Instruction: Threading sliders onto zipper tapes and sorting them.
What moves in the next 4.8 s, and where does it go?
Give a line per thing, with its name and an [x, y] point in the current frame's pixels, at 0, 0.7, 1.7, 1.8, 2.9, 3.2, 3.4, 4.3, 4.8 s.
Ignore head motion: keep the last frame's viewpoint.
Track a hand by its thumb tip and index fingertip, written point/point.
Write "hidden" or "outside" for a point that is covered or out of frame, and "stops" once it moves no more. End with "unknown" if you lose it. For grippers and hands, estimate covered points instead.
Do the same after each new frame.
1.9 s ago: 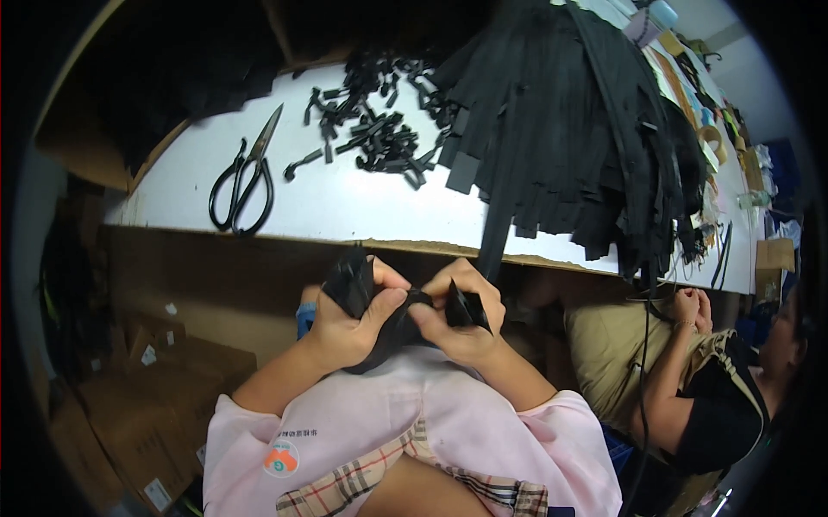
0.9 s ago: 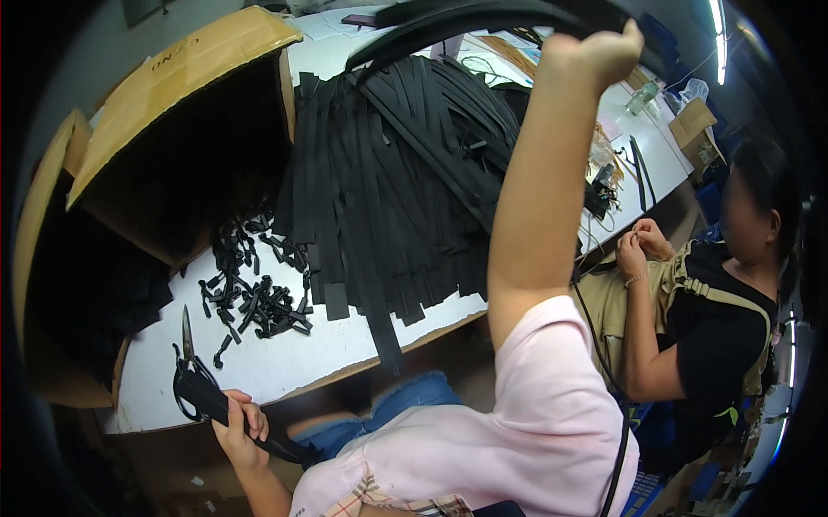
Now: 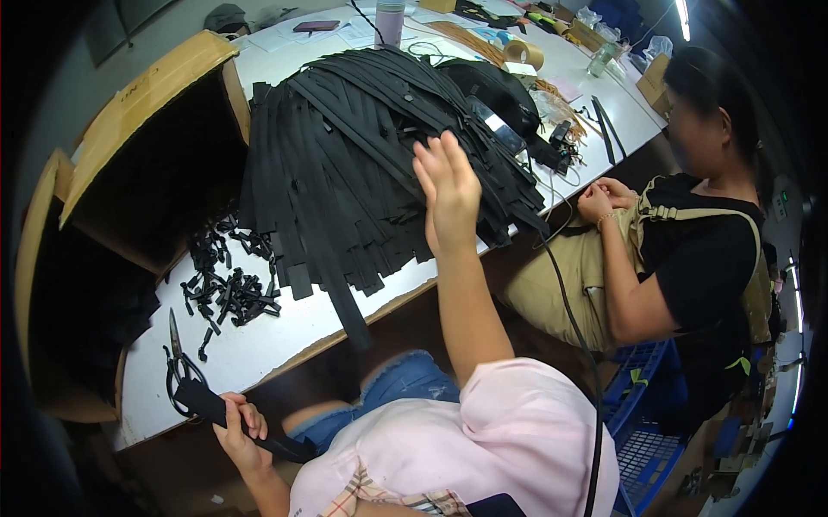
bundle of black zipper tapes: [233, 416] [201, 421] [277, 391] [288, 391] [263, 405] [272, 400] [274, 400] [275, 397] [282, 392]
black zipper slider: hidden hidden hidden hidden hidden [284, 367] [289, 379] [306, 384] [319, 378]
left hand: [225, 400]/[237, 401] [186, 418]/[222, 399] [288, 386]/[314, 398] [301, 387]/[322, 397] [279, 388]/[281, 378] [289, 384]/[290, 377] [297, 387]/[298, 380] [301, 393]/[299, 379] [308, 384]/[311, 382]
right hand: [435, 153]/[442, 136] [394, 228]/[420, 181] [290, 367]/[273, 344] [302, 375]/[289, 360] [269, 343]/[275, 332] [291, 373]/[286, 365] [297, 379]/[289, 374] [310, 386]/[318, 387] [324, 384]/[335, 395]

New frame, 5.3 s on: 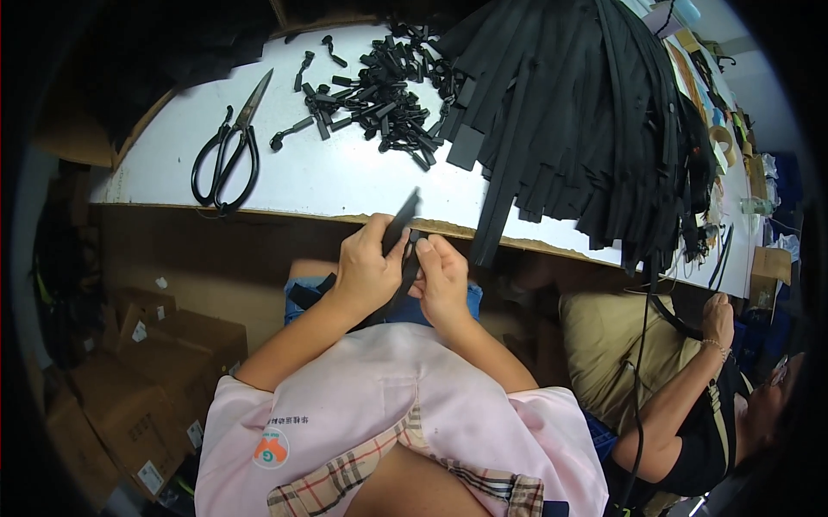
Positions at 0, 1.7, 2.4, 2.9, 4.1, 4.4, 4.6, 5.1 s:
bundle of black zipper tapes: [393, 243] [326, 242] [352, 255] [373, 254] [347, 252] [351, 263] [342, 268] [350, 262]
black zipper tape: hidden [435, 203] [454, 263] [442, 265] [437, 260] [438, 255] [424, 255] [424, 263]
left hand: [404, 233]/[394, 231] [364, 243]/[370, 235] [392, 256]/[390, 250] [395, 266]/[393, 257] [390, 263]/[398, 235] [401, 281]/[402, 253] [390, 275]/[390, 254] [399, 275]/[389, 241]
right hand: [421, 244]/[414, 254] [395, 201]/[394, 201] [438, 265]/[409, 243] [432, 273]/[404, 247] [405, 265]/[402, 272] [411, 266]/[411, 281] [403, 261]/[399, 275] [411, 267]/[398, 264]

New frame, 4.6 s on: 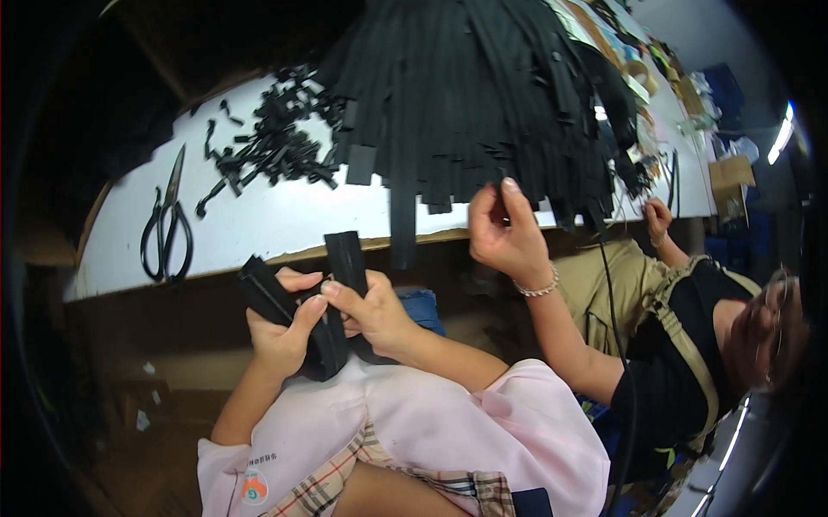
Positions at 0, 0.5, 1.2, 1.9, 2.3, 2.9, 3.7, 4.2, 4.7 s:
bundle of black zipper tapes: [278, 304] [281, 296] [277, 286] [273, 287] [274, 285] [290, 297] [288, 315] [304, 297] [300, 313]
black zipper tape: [348, 274] [348, 281] [348, 278] [347, 282] [345, 281] [381, 283] [376, 284] [383, 279] [361, 290]
black zipper slider: [321, 284] [320, 282] [322, 276] [318, 279] [316, 279] [339, 286] [333, 302] hidden hidden
left hand: [322, 299]/[316, 281] [327, 297]/[312, 269] [324, 290]/[305, 260] [320, 296]/[303, 286] [323, 297]/[304, 282] [336, 299]/[328, 288] [323, 303]/[322, 306] [305, 274]/[338, 294] [310, 292]/[331, 305]
right hand: [330, 284]/[332, 298] [334, 287]/[325, 287] [338, 283]/[325, 283] [334, 289]/[329, 289] [331, 288]/[327, 284] [341, 299]/[335, 273] [339, 308]/[334, 290] [374, 262]/[358, 258] [332, 303]/[334, 302]

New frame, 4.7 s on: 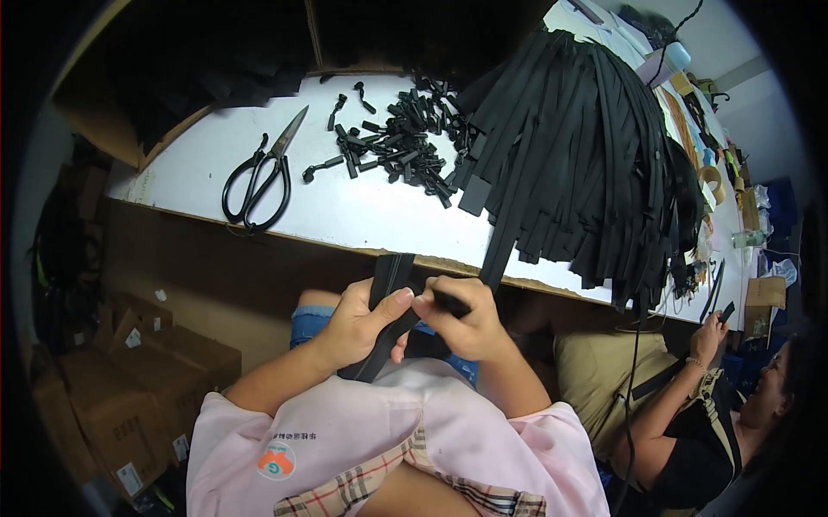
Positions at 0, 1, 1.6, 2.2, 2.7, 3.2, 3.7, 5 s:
bundle of black zipper tapes: [387, 308] [365, 284] [365, 284] [358, 282] [365, 296] [370, 312] [374, 313] [365, 311]
black zipper tape: [452, 305] [482, 205] [456, 290] [445, 290] [440, 306] [444, 302] [475, 328] [415, 331]
black zipper slider: hidden [442, 160] [405, 269] [404, 288] [405, 293] [412, 304] [422, 306] hidden
left hand: [407, 291]/[416, 309] [390, 282]/[395, 280] [401, 285]/[399, 278] [396, 295]/[402, 277] [402, 301]/[400, 282] [406, 315]/[408, 293] [413, 324]/[404, 305] [396, 319]/[392, 300]
right hand: [420, 308]/[422, 307] [451, 164]/[452, 162] [426, 281]/[414, 261] [420, 299]/[422, 301] [408, 306]/[403, 315] [420, 303]/[418, 318] [421, 317]/[435, 299] [413, 324]/[430, 301]

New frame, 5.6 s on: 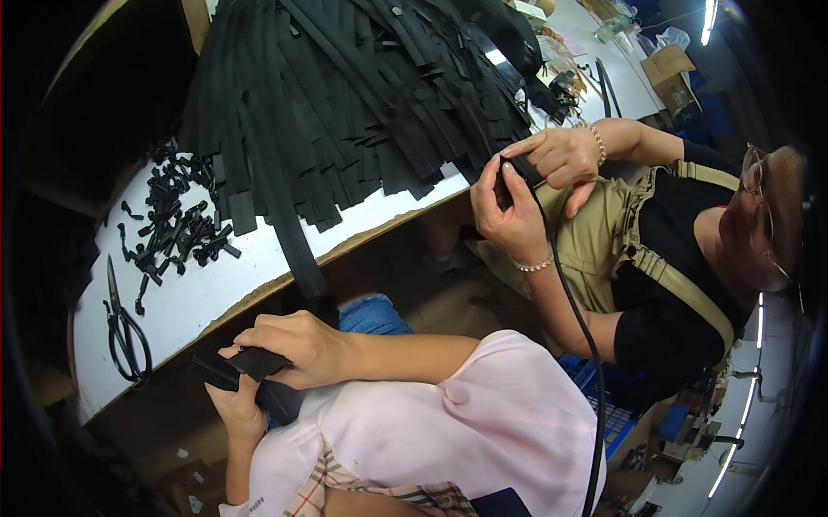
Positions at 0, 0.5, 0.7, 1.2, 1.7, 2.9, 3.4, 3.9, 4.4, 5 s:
bundle of black zipper tapes: [228, 375] [228, 374] [225, 370] [223, 377] [235, 377] [237, 414] [239, 330] [235, 338] [246, 390] [231, 371]
black zipper tape: [259, 364] [260, 360] [254, 357] [259, 358] [295, 332] [293, 384] [276, 315] [290, 304] [312, 362] [281, 333]
black zipper slider: hidden hidden hidden hidden [257, 339] [254, 372] [259, 367] [264, 362] [269, 357] hidden
left hand: [253, 371]/[237, 348] [252, 366]/[244, 351] [253, 364]/[242, 347] [251, 368]/[238, 351] [257, 358]/[255, 351] [243, 386]/[236, 383] [250, 322]/[249, 325] [248, 322]/[241, 320] [262, 367]/[251, 362] [235, 353]/[259, 371]
right hand: [260, 368]/[242, 339] [260, 370]/[247, 339] [257, 368]/[242, 339] [254, 371]/[242, 341] [268, 349]/[269, 342] [265, 373]/[253, 368] [268, 322]/[275, 340] [270, 320]/[271, 327] [278, 360]/[273, 351] [279, 351]/[264, 347]

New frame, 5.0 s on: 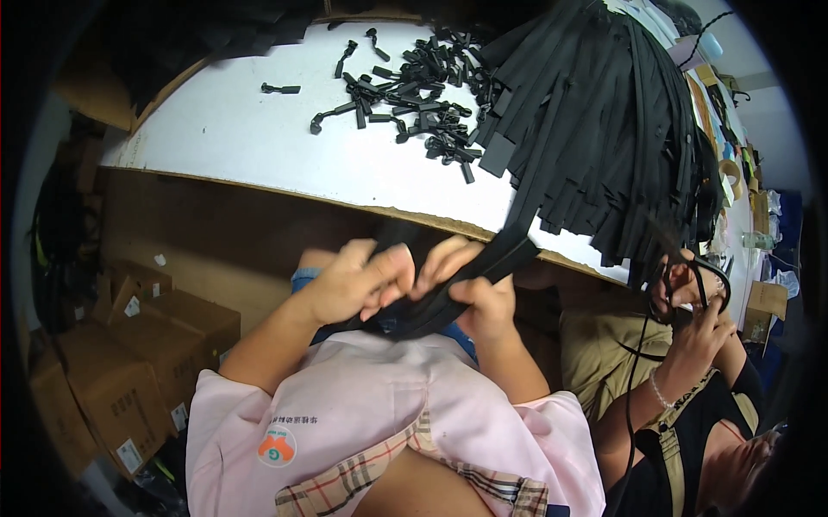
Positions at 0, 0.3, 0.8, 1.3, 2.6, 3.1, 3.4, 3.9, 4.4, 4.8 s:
bundle of black zipper tapes: [378, 265] [405, 278] [382, 275] [388, 249] [416, 261] [422, 273] [421, 279] [431, 278] [429, 300] [431, 291]
black zipper tape: [472, 278] [466, 275] [378, 336] [468, 157] [482, 249] [472, 258] [474, 268] [488, 291] [495, 293] [463, 299]
black zipper slider: hidden hidden hidden hidden [440, 234] [435, 256] [436, 261] [448, 272] [444, 290] hidden
left hand: [408, 256]/[403, 286] [423, 282]/[421, 292] [392, 245]/[392, 265] [401, 245]/[402, 232] [422, 233]/[425, 208] [429, 260]/[438, 245] [430, 270]/[443, 241] [436, 288]/[444, 258] [429, 284]/[423, 276] [430, 241]/[432, 245]
right hand: [452, 289]/[442, 275] [424, 278]/[429, 280] [390, 304]/[390, 292] [454, 158]/[460, 151] [442, 258]/[436, 252] [444, 266]/[443, 268] [445, 266]/[441, 283] [438, 286]/[447, 275] [439, 297]/[458, 277] [417, 337]/[422, 322]

